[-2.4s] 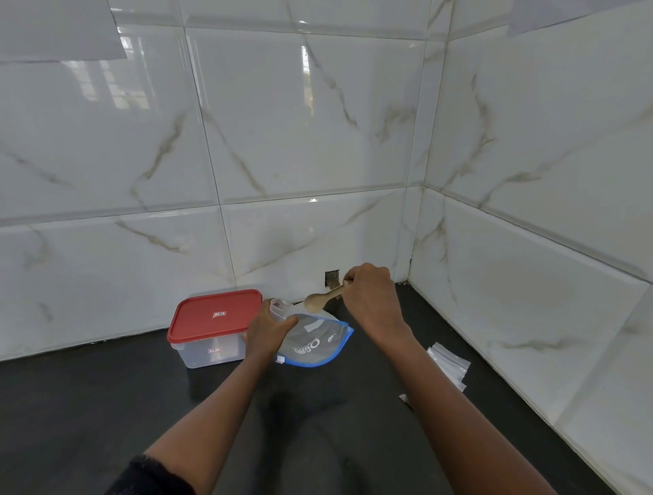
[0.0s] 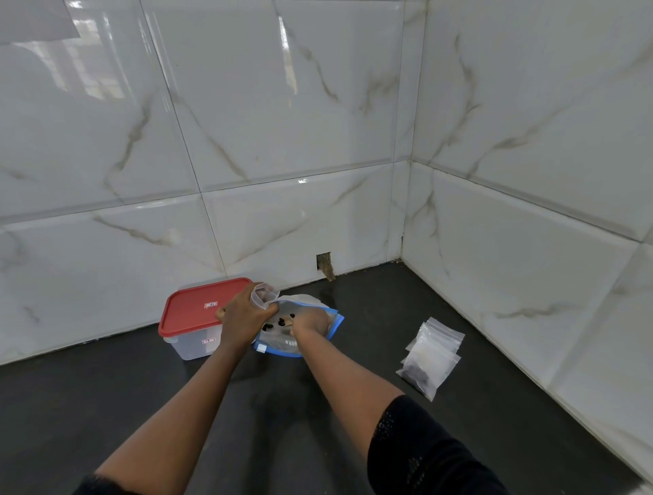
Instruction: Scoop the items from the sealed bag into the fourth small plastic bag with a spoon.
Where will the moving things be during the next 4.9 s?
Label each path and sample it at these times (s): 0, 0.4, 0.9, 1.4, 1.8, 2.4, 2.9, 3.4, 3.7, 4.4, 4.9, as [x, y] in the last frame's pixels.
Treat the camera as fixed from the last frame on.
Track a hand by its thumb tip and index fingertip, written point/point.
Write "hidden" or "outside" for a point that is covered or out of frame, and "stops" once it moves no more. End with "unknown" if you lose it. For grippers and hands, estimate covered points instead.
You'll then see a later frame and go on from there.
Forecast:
wooden spoon: [292, 322] [286, 325] [281, 325] [279, 328] [282, 325] [298, 320] [351, 314] [328, 293] [317, 298] [344, 294] [381, 336]
large bag with blue zipper: [294, 325] [292, 329] [290, 328] [289, 330] [292, 328] [305, 321] [317, 325] [317, 330] [314, 332] [313, 333] [312, 337]
small zip bag with mixed items: [264, 297] [262, 298] [259, 299] [258, 299] [263, 299] [277, 294] [287, 300] [296, 309] [296, 313] [299, 323] [293, 321]
left hand: [281, 300]/[270, 289] [281, 301]/[267, 291] [276, 303]/[264, 293] [276, 303]/[265, 292] [278, 302]/[270, 291] [290, 299]/[273, 283] [308, 307]/[286, 290] [312, 324]/[293, 299] [312, 325]/[293, 300] [318, 337]/[298, 311] [314, 306]/[287, 303]
right hand: [307, 316]/[307, 318] [304, 321]/[306, 324] [305, 317]/[300, 319] [303, 322]/[302, 323] [299, 317]/[302, 319] [324, 316]/[323, 313] [379, 306]/[367, 312] [353, 282]/[342, 280] [333, 290]/[322, 280] [365, 301]/[357, 289] [379, 340]/[378, 349]

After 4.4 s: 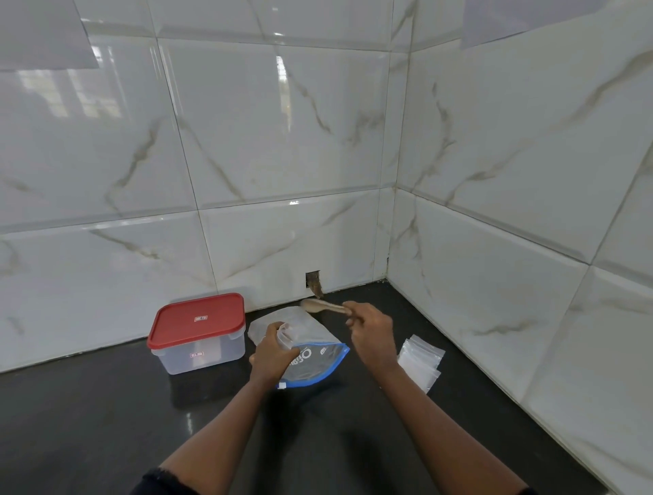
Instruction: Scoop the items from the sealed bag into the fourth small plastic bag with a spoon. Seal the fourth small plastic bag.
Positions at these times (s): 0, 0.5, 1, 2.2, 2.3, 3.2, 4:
wooden spoon: [332, 307] [367, 351] hidden [353, 350] stops
small zip bag with mixed items: [288, 336] [284, 332] [313, 336] [341, 363] [341, 364] [358, 387] [409, 397]
left hand: [306, 350]/[287, 324] [303, 318]/[277, 317] [300, 316]/[303, 322] [320, 340]/[326, 341] [323, 340]/[327, 341] [350, 360]/[348, 366] [394, 364]/[395, 366]
right hand: [351, 314]/[344, 303] [364, 354]/[363, 364] [345, 326]/[342, 337] [356, 349]/[353, 346] [355, 346]/[353, 344] [355, 366]/[355, 366] [421, 387]/[418, 385]

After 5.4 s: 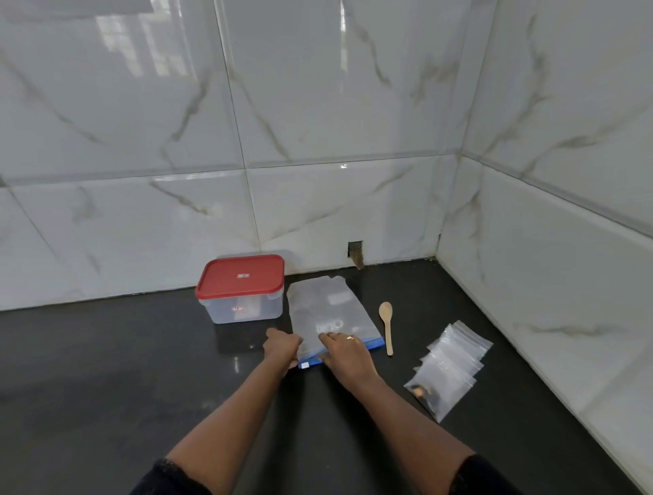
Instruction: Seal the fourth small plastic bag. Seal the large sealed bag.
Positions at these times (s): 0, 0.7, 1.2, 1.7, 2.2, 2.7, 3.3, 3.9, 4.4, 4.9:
large bag with blue zipper: [329, 314] [328, 277] [333, 286] [332, 282] [331, 282] [328, 272] [355, 262] [359, 259] [359, 245] [358, 257]
left hand: [299, 340]/[279, 337] [315, 225]/[320, 218] [319, 210]/[319, 202] [306, 212]/[312, 209] [303, 215]/[308, 213] [285, 222]/[291, 219] [326, 246]/[314, 222] [327, 249]/[326, 233] [326, 228]/[325, 223] [337, 244]/[314, 226]
right hand: [324, 349]/[320, 326] [336, 223]/[328, 219] [322, 203]/[324, 207] [329, 208]/[329, 216] [336, 217]/[332, 222] [374, 226]/[373, 224] [386, 242]/[382, 233] [392, 243]/[388, 235] [392, 226]/[388, 221] [389, 248]/[388, 228]

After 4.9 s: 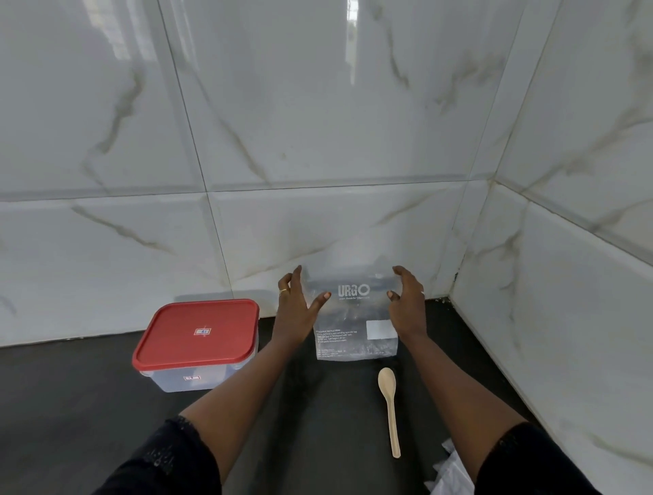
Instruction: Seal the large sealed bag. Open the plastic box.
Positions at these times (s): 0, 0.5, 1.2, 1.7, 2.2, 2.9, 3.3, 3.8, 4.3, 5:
large bag with blue zipper: [354, 316] [349, 330] stops
clear plastic box: [196, 374] [210, 370] [253, 457] outside outside outside outside stops
red plastic lid: [199, 333] [207, 331] [261, 400] [268, 457] [277, 456] [258, 451] [310, 375] [237, 338] [230, 379] [217, 382]
left hand: [328, 291]/[299, 264] [176, 322]/[152, 321] [200, 388]/[201, 385] [201, 469]/[198, 423] outside/[215, 425] outside/[225, 443] outside/[207, 439] [203, 370]/[203, 375] [184, 389]/[177, 389] [402, 412]/[414, 400]
right hand: [394, 295]/[394, 268] [280, 319]/[288, 319] [324, 405]/[318, 412] outside/[224, 466] outside [216, 436]/[250, 437] [308, 294]/[328, 298] [275, 339]/[264, 326] [275, 398]/[269, 411] [494, 428]/[485, 422]

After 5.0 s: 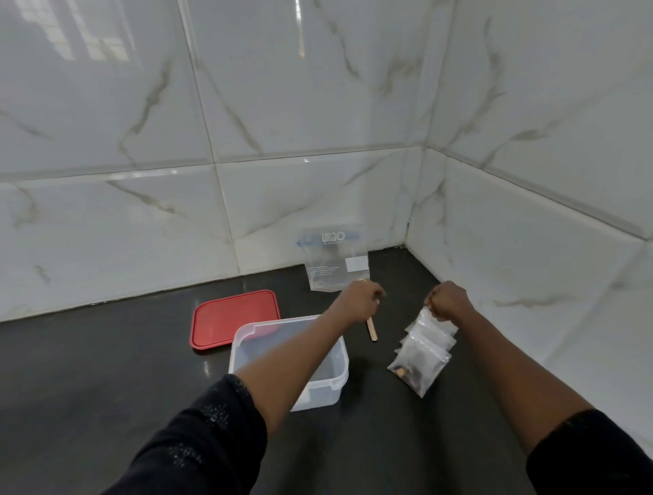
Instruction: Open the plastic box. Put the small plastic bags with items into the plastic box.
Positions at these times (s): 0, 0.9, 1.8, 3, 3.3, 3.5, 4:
small zip bag with mixed items: [417, 368] [411, 374] [279, 338] [269, 355] stops
small zip bag with dark items: [426, 350] [428, 353] [313, 319] [311, 348] stops
left hand: [374, 298]/[381, 293] [415, 350]/[412, 336] [277, 312]/[279, 312] [300, 303]/[298, 296] [380, 296]/[380, 289] [426, 309]/[430, 298] [424, 318]/[428, 315]
right hand: [435, 305]/[430, 306] [434, 345]/[432, 335] [321, 297]/[319, 295] [319, 308]/[323, 297] [393, 296]/[399, 290] [446, 305]/[445, 307] [437, 319]/[442, 315]

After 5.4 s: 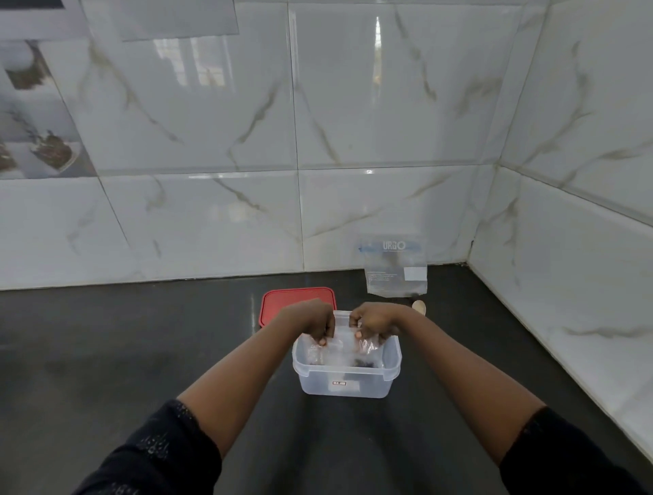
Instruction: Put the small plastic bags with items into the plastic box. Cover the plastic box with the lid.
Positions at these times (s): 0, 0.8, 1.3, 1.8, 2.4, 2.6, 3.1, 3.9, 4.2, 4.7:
clear plastic box: [347, 358] [347, 358] [347, 358] [347, 358] [347, 358] [347, 358] [347, 358] [347, 371] [342, 355] [338, 348]
red plastic lid: [293, 305] [298, 307] [302, 304] [333, 294] [348, 334] [349, 337] [347, 338] [346, 335] [339, 319] [335, 316]
left hand: [320, 339]/[327, 334] [262, 301]/[262, 305] [262, 299]/[271, 295] [296, 289]/[296, 289] [308, 301]/[301, 317] [306, 303]/[302, 317] [300, 307]/[299, 321] [304, 302]/[312, 325] [297, 295]/[295, 312] [286, 288]/[286, 310]
right hand: [360, 336]/[356, 336] [343, 294]/[342, 299] [317, 292]/[327, 299] [375, 287]/[371, 272] [387, 303]/[380, 301] [387, 307]/[384, 310] [382, 301]/[388, 321] [377, 297]/[381, 317] [385, 299]/[380, 317] [384, 300]/[381, 321]

